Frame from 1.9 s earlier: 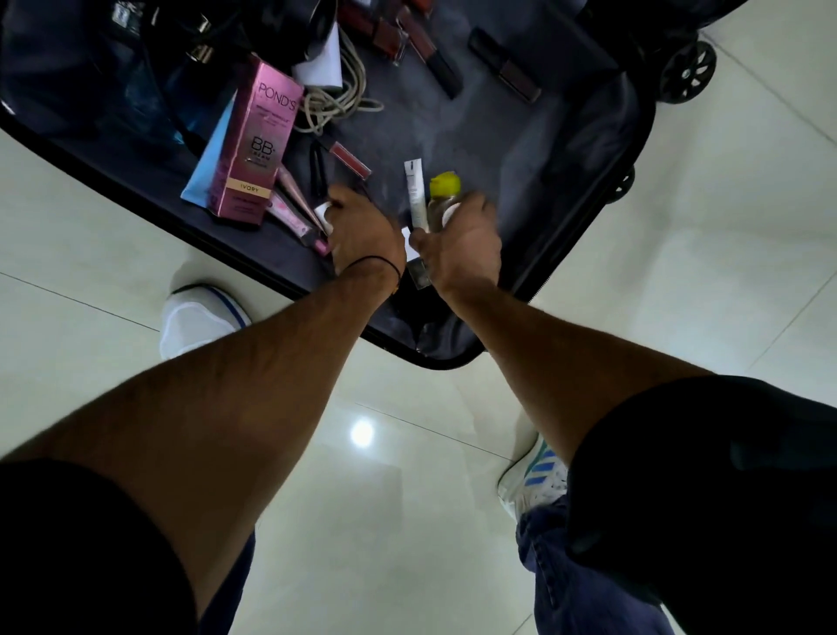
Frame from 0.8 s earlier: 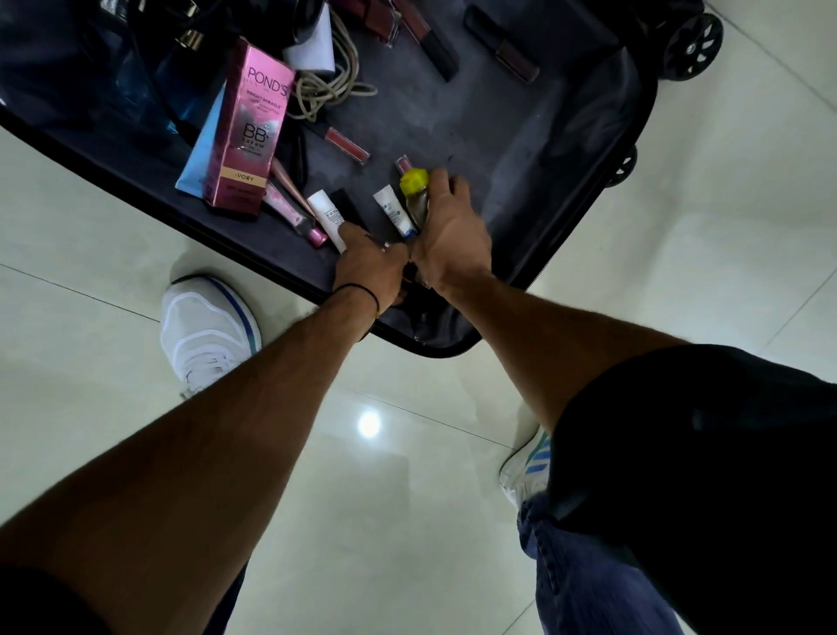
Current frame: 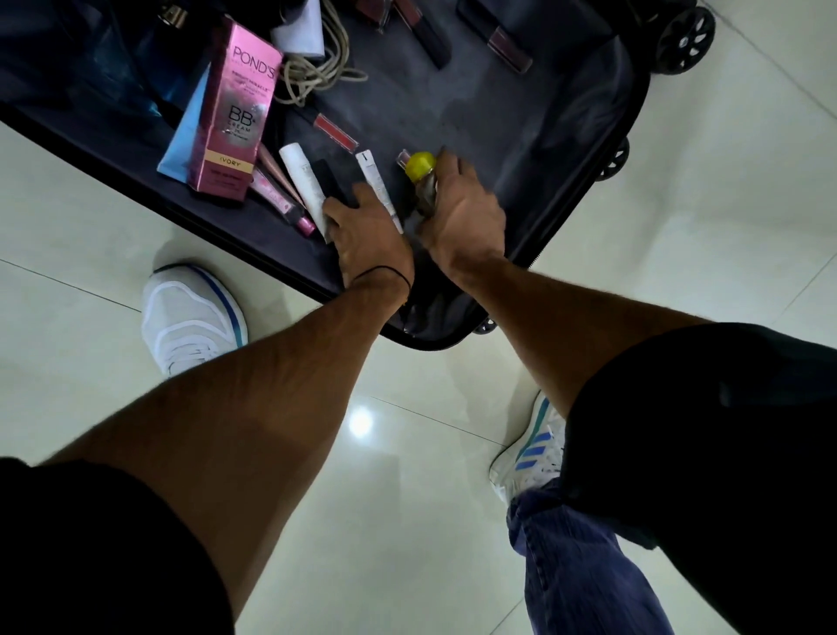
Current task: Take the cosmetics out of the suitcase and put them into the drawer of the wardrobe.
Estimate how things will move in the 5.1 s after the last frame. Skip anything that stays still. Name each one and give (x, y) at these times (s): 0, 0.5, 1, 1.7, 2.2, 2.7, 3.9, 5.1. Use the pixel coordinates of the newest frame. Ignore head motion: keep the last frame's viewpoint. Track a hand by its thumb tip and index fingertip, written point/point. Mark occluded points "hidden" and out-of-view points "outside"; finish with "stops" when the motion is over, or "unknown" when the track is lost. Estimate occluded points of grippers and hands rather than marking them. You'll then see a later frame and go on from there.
small oil bottle with yellow cap: (428, 191) (472, 207) (481, 208) (472, 206) (479, 202) (479, 204) hidden hidden
mauve liquid lipstick with black cap: (407, 165) (454, 169) (467, 163) (460, 164) (464, 164) (461, 163) hidden outside
small white tube with blue label: (377, 187) (372, 170) (413, 149) hidden hidden hidden hidden hidden
red liquid lipstick with black cap: (328, 127) (328, 127) (328, 127) hidden hidden (366, 106) hidden hidden
left hand: (391, 226)/(358, 195) (365, 180)/(332, 163) (394, 189)/(374, 159) (334, 122)/(354, 86) (347, 156)/(340, 90) (347, 134)/(337, 76) unknown
right hand: (417, 218)/(439, 166) (428, 212)/(447, 187) (436, 207)/(451, 187) stops

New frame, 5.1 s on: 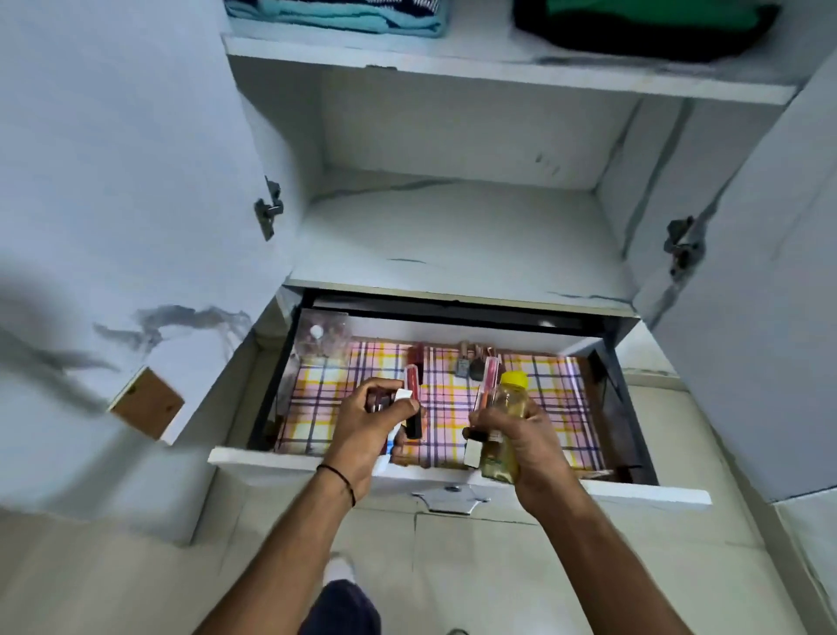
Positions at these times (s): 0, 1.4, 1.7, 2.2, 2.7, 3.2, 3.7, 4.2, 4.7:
small oil bottle with yellow cap: (505, 426) (473, 387) (476, 394) (470, 397) (476, 406) (482, 412) stops
mauve liquid lipstick with black cap: (488, 386) (451, 386) (451, 395) (431, 398) (431, 398) (433, 395) (437, 367) (430, 365) (430, 361)
brown lip gloss with gold cap: (476, 429) (455, 398) (458, 406) hidden hidden hidden hidden hidden hidden
small white tube with blue label: (395, 426) (416, 368) (430, 360) (405, 367) (397, 369) (389, 371) hidden hidden hidden
red liquid lipstick with black cap: (413, 401) (424, 361) stops
coral lip gloss with pale cap: hidden hidden hidden hidden (387, 366) (398, 373) (396, 367) (400, 367) (404, 364)
left hand: (416, 405)/(407, 391) (425, 370)/(414, 358) (438, 361)/(428, 348) (412, 370)/(402, 357) (394, 367)/(381, 358) (392, 379)/(383, 368) (397, 369)/(387, 369) (399, 372)/(389, 372) (403, 371)/(396, 372)
right hand: (472, 420)/(483, 409) (451, 395)/(463, 395) (460, 404)/(468, 402) (451, 409)/(459, 406) (454, 412)/(490, 413) (430, 372)/(444, 375) (435, 362)/(442, 372) (421, 376)/(434, 364) (420, 374)/(430, 363)

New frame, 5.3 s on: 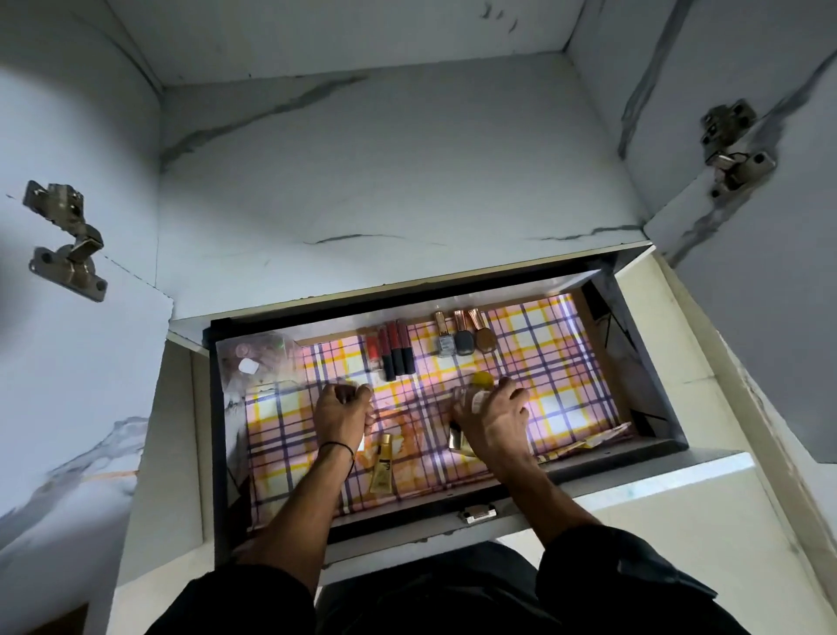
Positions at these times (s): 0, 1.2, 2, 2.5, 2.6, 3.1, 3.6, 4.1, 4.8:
small oil bottle with yellow cap: (480, 403) (424, 417) (346, 432) (283, 463) (277, 462) (273, 456) (272, 456) (268, 463) (263, 473)
brown lip gloss with gold cap: (455, 422) (455, 422) (455, 422) (455, 422) (455, 422) (455, 422) (455, 422) (455, 422) (353, 385)
small white tube with blue label: (362, 432) (367, 463) stops
wide maroon lipstick: hidden (336, 462) (324, 491) (324, 491) (322, 492) (310, 378) (303, 361) stops
left hand: (369, 387)/(361, 394) (350, 432)/(345, 431) (288, 439)/(296, 444) (290, 472)/(262, 454) (284, 476)/(247, 448) (281, 470)/(253, 429) (280, 476)/(260, 433) (307, 443)/(294, 413) (330, 449)/(322, 431)
right hand: (448, 407)/(502, 384) (393, 416)/(418, 410) (310, 398)/(348, 391) (315, 462)/(338, 436) (315, 474)/(333, 441) (309, 363)/(320, 353) (313, 364)/(305, 359) (409, 427)/(419, 433) (350, 400)/(363, 407)

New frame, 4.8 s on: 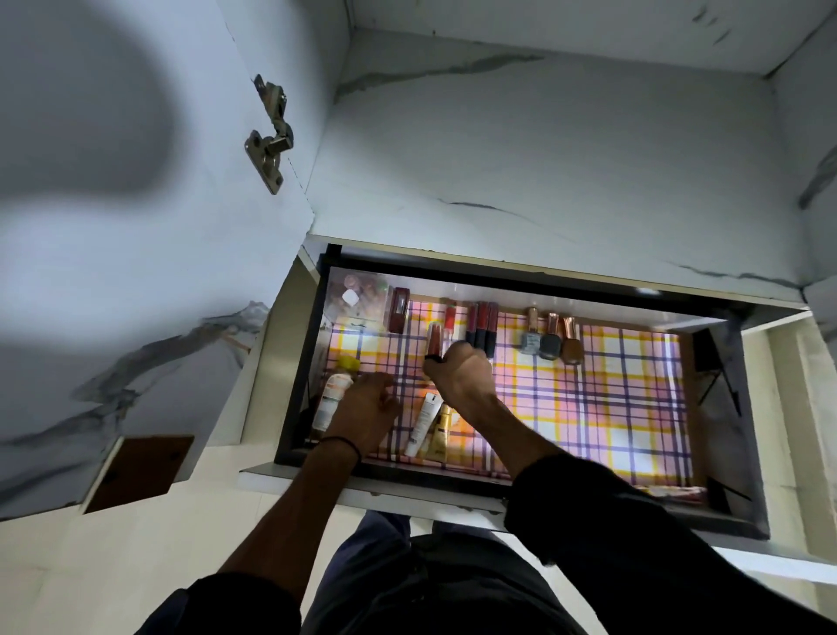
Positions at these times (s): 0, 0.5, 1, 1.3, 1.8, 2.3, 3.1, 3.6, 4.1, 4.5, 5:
brown lip gloss with gold cap: (433, 348) (416, 319) (412, 318) (412, 318) (412, 318) hidden hidden hidden hidden hidden hidden
left hand: (396, 398)/(393, 380) (388, 403)/(390, 395) (389, 402)/(387, 389) (396, 402)/(394, 391) (379, 440)/(390, 426) outside outside outside outside outside outside
right hand: (429, 361)/(437, 372) (423, 333)/(425, 331) (414, 348)/(417, 308) (446, 371)/(453, 338) (473, 435)/(459, 422) outside outside outside outside outside outside

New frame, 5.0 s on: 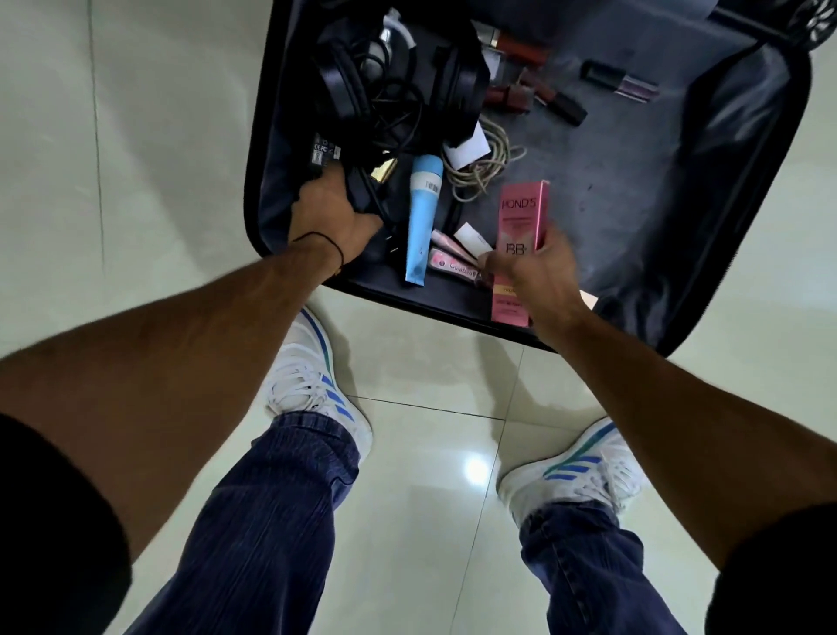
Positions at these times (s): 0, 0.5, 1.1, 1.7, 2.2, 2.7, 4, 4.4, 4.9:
pink Pond's BB cream box: (519, 253) (590, 258) (619, 288) (633, 287) (620, 278) (558, 250) hidden hidden hidden
blue perfume bottle with gold cap: (362, 206) (367, 231) (477, 248) (511, 248) (513, 232) (416, 246) hidden hidden hidden
long white cream tube: (475, 244) (475, 244) (475, 244) (475, 244) (503, 273) (442, 272) hidden hidden hidden
slim pale pink tube: (452, 247) (452, 247) hidden hidden (454, 206) (379, 208) hidden hidden hidden
left hand: (378, 218)/(344, 182) (405, 237)/(387, 240) (508, 265)/(483, 238) (536, 254)/(510, 245) (541, 239)/(513, 219) (454, 253)/(438, 229) unknown
right hand: (480, 262)/(510, 232) (558, 258)/(563, 247) (592, 295)/(594, 285) (610, 292)/(615, 285) (597, 286)/(597, 276) (534, 255)/(542, 252) unknown

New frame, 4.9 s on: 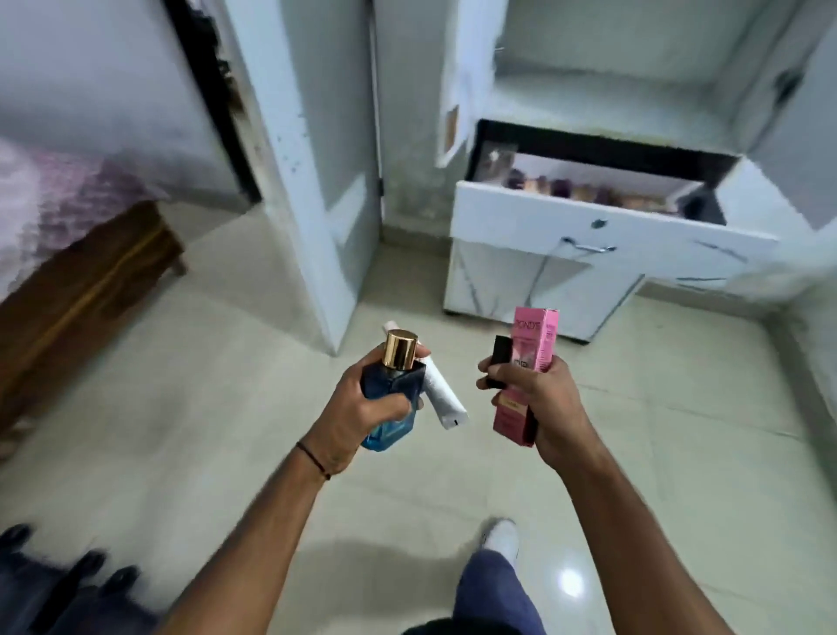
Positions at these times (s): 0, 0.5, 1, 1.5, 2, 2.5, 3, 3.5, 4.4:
pink Pond's BB cream box: (526, 374) (709, 199) (609, 164) (571, 190) (586, 199) (571, 211) (566, 210) (566, 212) (578, 210)
blue perfume bottle with gold cap: (391, 393) (612, 178) (551, 146) (537, 174) (510, 204) (512, 212) (505, 210) stops
long white cream tube: (439, 390) (633, 186) (567, 166) (551, 197) (568, 212) (562, 223) (558, 222) (557, 224) (567, 221)
slim pale pink tube: (391, 329) (596, 147) (564, 165) (543, 176) (528, 185) stops
black rectangular cosmetic stick: (501, 361) (667, 209) (588, 186) (555, 213) (573, 225) hidden hidden hidden hidden
left hand: (406, 408)/(424, 363) (625, 187)/(622, 166) (558, 160)/(562, 150) (548, 178)/(547, 180) (530, 201)/(506, 202) (526, 208)/(500, 200) (481, 194)/(486, 190) (500, 194)/(495, 191) (529, 195)/(527, 197)
right hand: (490, 376)/(490, 360) (679, 196)/(682, 183) (589, 167)/(593, 162) (551, 193)/(553, 191) (566, 194)/(575, 203) (560, 217)/(574, 215) (557, 216)/(570, 213) (557, 218)/(568, 214) (567, 218)/(579, 213)

